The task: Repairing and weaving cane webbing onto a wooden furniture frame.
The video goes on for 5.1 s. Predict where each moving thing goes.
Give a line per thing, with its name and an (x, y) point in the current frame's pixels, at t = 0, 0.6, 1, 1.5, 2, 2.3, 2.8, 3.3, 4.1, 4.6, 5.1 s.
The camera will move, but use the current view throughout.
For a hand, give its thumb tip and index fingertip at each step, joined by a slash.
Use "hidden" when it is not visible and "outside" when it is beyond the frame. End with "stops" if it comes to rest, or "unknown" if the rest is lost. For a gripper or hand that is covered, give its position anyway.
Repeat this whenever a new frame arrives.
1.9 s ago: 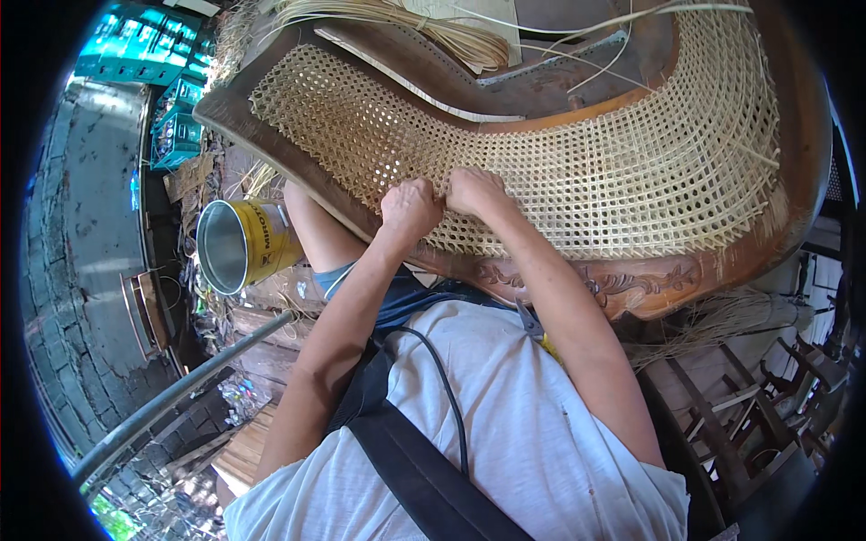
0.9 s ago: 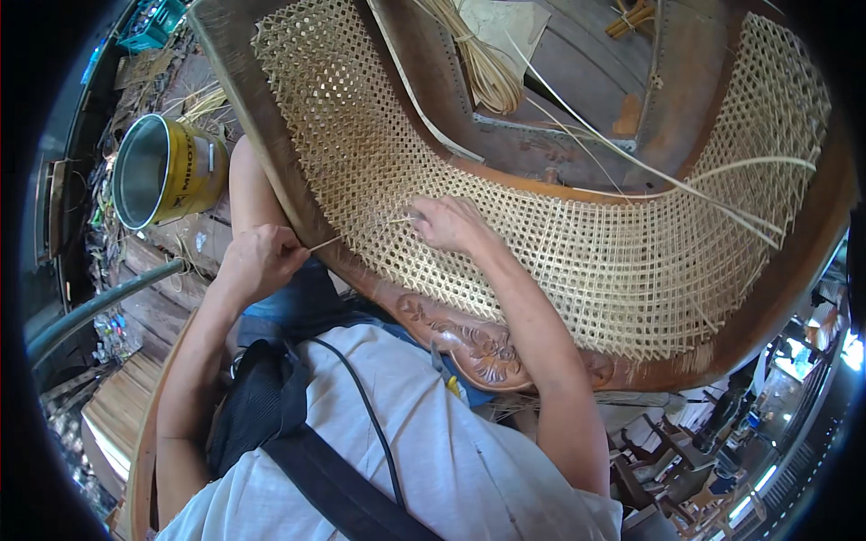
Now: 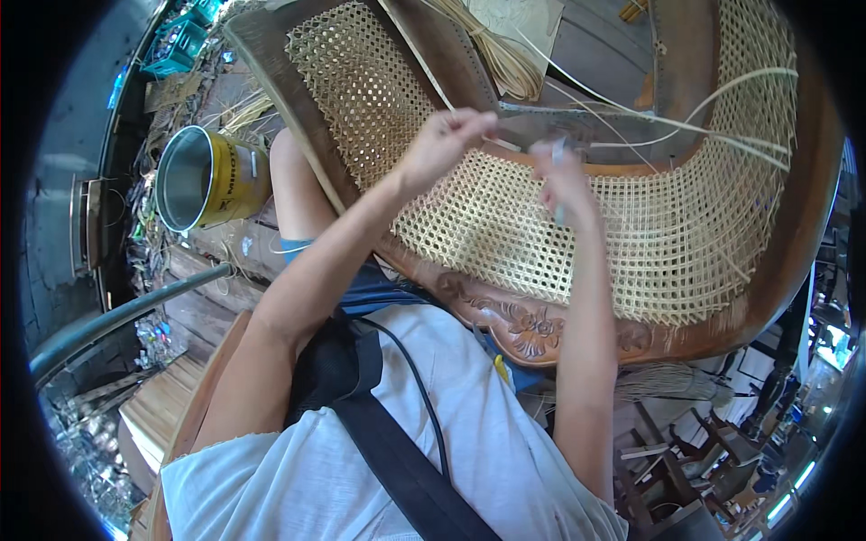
thin cane strand: (503, 130) (433, 202) (433, 203) (436, 200) (478, 197) (449, 193) (438, 199) (476, 195) (446, 193) (459, 196) (438, 188)
small metal weaving tool: (559, 176) (453, 208) (442, 206) (468, 201) (498, 197) (464, 197) hidden hidden hidden hidden (466, 175)
left hand: (492, 120)/(495, 140) (425, 193)/(417, 188) (425, 192)/(416, 188) (431, 202)/(419, 191) (457, 193)/(448, 191) (449, 186)/(437, 189) (433, 194)/(422, 191) (441, 200)/(429, 193) (443, 189)/(433, 189) (441, 197)/(435, 193) (432, 202)/(420, 196)
right hand: (531, 155)/(533, 157) (474, 214)/(465, 206) (459, 209)/(456, 206) (454, 202)/(457, 202) (501, 197)/(522, 206) (474, 199)/(484, 208) (460, 202)/(458, 202) (509, 190)/(520, 195) (473, 193)/(466, 196) (489, 197)/(492, 200) (452, 183)/(454, 183)

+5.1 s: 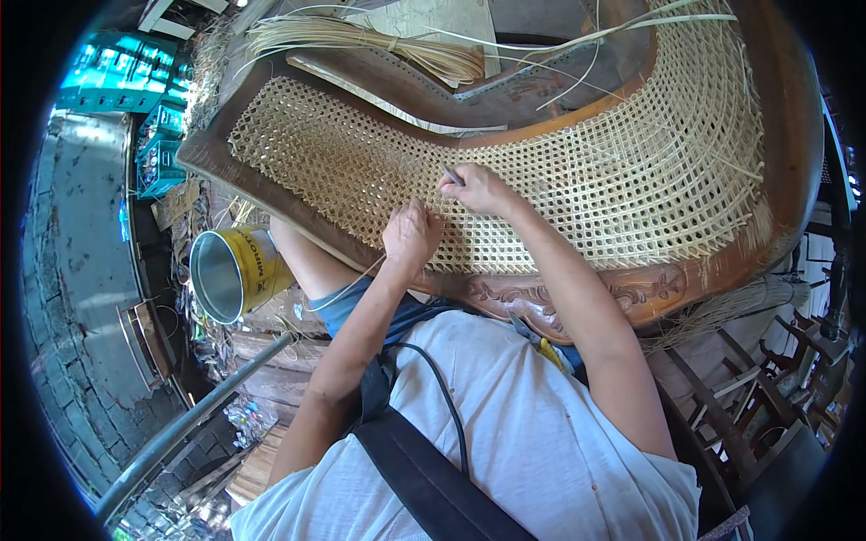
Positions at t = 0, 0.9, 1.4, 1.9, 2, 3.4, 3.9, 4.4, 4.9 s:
thin cane strand: (433, 200) (473, 135) (457, 197) (454, 196) (459, 197) (392, 273) (383, 273) (385, 272) (479, 183)
small metal weaving tool: (453, 177) (499, 106) (474, 192) hidden hidden hidden (474, 158) (504, 121) (497, 182)
left hand: (433, 216)/(420, 214) (468, 136)/(479, 155) (445, 192)/(435, 193) (446, 190)/(436, 192) (451, 191)/(439, 191) (469, 192)/(466, 191) (458, 204)/(455, 200) (488, 170)/(485, 170) (468, 180)/(467, 183)
right hand: (442, 191)/(446, 189) (472, 109)/(480, 112) (492, 187)/(494, 188) (473, 183)/(470, 184) (480, 182)/(480, 182) (489, 178)/(495, 175) (460, 173)/(472, 180) (510, 129)/(513, 127) (513, 178)/(518, 177)

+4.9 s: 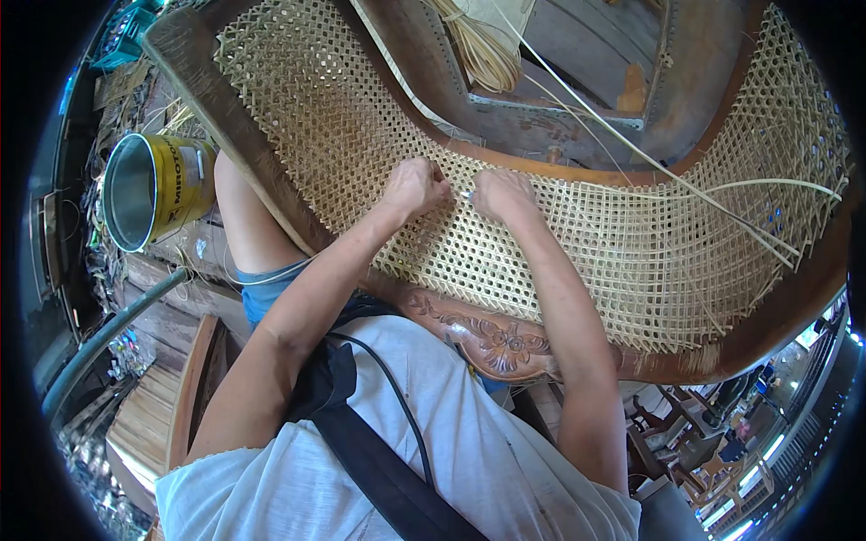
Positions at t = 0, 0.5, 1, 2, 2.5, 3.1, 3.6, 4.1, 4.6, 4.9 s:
thin cane strand: (451, 191) (450, 189) (451, 186) (452, 181) (462, 183) (466, 188) (309, 263) (495, 155) (314, 260) (312, 261)
small metal weaving tool: (468, 196) hidden hidden hidden (490, 170) (486, 161) (485, 178) (531, 143) (511, 156) (499, 164)
left hand: (441, 184)/(437, 185) (441, 185)/(433, 183) (445, 173)/(443, 172) (455, 187)/(445, 184) (451, 190)/(447, 186) (456, 194)/(452, 184) (445, 201)/(448, 192) (480, 159)/(482, 165) (457, 180)/(451, 182) (459, 180)/(451, 178)
right hand: (487, 200)/(489, 199) (468, 181)/(466, 178) (498, 151)/(496, 151) (466, 184)/(471, 177) (492, 178)/(497, 176) (494, 179)/(492, 173) (481, 180)/(483, 170) (511, 145)/(517, 152) (490, 180)/(494, 182) (476, 170)/(473, 167)

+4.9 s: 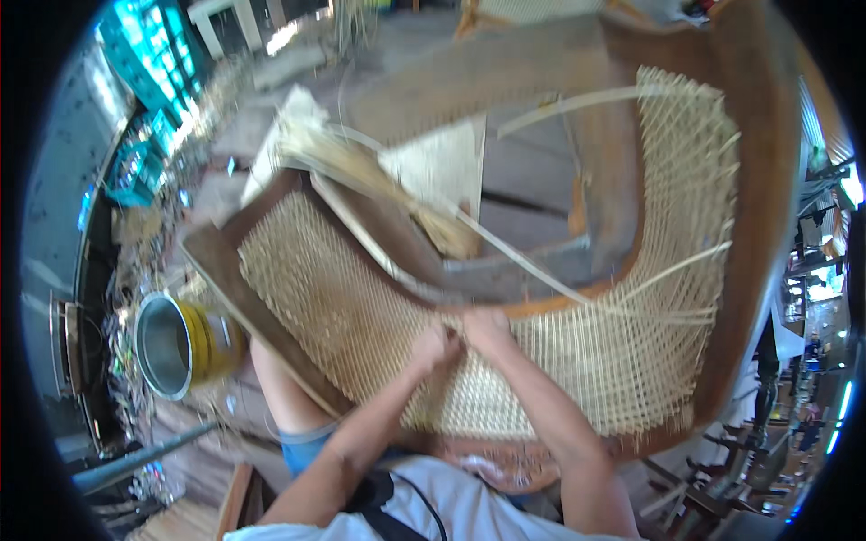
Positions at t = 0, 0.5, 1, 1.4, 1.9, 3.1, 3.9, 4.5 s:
thin cane strand: (342, 419) (339, 420) (338, 427) (332, 430) (323, 434) (505, 313) (325, 427) (495, 313)
small metal weaving tool: (487, 313) (476, 327) (488, 308) (489, 301) hidden hidden hidden hidden
left hand: (456, 335)/(450, 334) (463, 343)/(458, 339) (473, 337)/(469, 331) (463, 313)/(459, 313) (463, 334)/(454, 340) (496, 317)/(495, 313) (472, 323)/(464, 327) (483, 324)/(475, 321)
right hand: (468, 324)/(466, 321) (490, 324)/(496, 322) (501, 320)/(505, 313) (493, 307)/(502, 300) (489, 328)/(486, 327) (514, 301)/(532, 284) (485, 317)/(484, 316) (519, 299)/(526, 293)

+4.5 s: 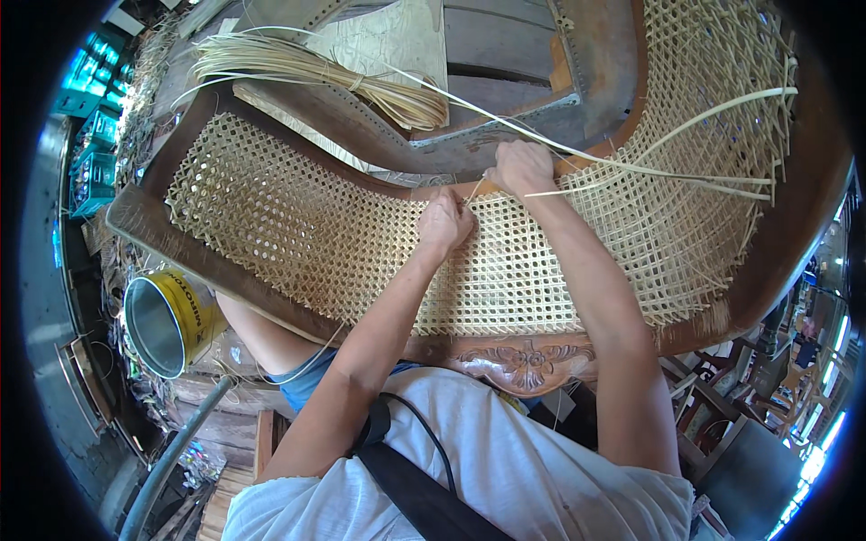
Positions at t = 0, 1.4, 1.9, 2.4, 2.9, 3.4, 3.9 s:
thin cane strand: (476, 191) (469, 203) (466, 204) (470, 201) (338, 346) (346, 345) (348, 341)
right hand: (501, 172)/(509, 165) (485, 203)/(489, 193) (482, 204)/(489, 193) (486, 196)/(490, 185) (478, 182)/(479, 182) (486, 184)/(487, 187) (498, 184)/(497, 186)

